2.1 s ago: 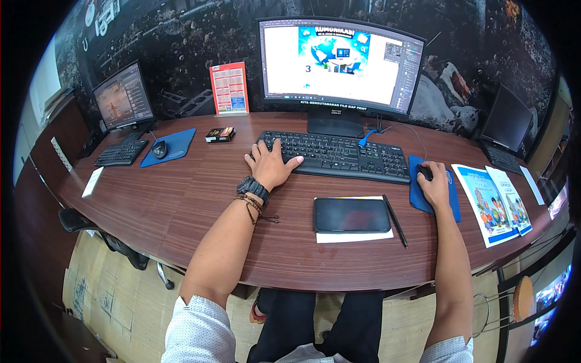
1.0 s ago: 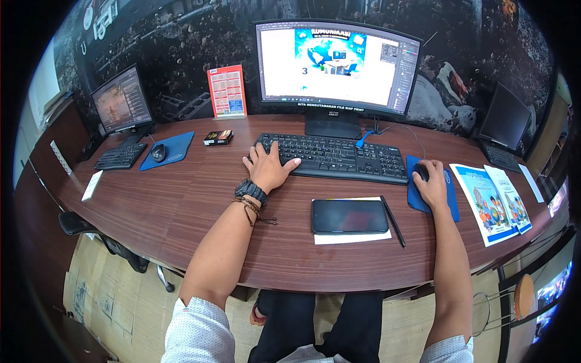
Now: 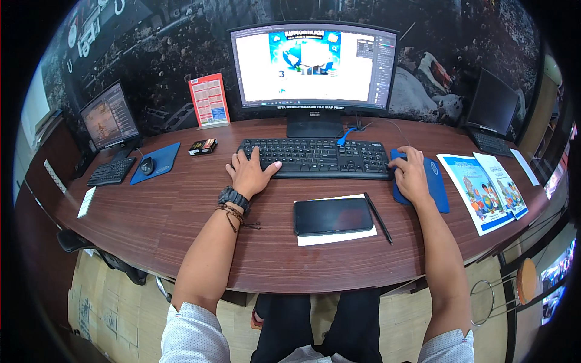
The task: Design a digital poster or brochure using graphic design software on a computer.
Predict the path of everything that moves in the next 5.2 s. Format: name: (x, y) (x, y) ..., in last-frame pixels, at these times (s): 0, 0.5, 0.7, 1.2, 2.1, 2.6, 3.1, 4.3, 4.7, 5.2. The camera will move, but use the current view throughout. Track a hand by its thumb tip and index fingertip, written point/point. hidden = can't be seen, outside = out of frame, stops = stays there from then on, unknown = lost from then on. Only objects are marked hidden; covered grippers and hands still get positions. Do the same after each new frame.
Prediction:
right hand: (399, 168)/(394, 165) (404, 168)/(407, 157) stops

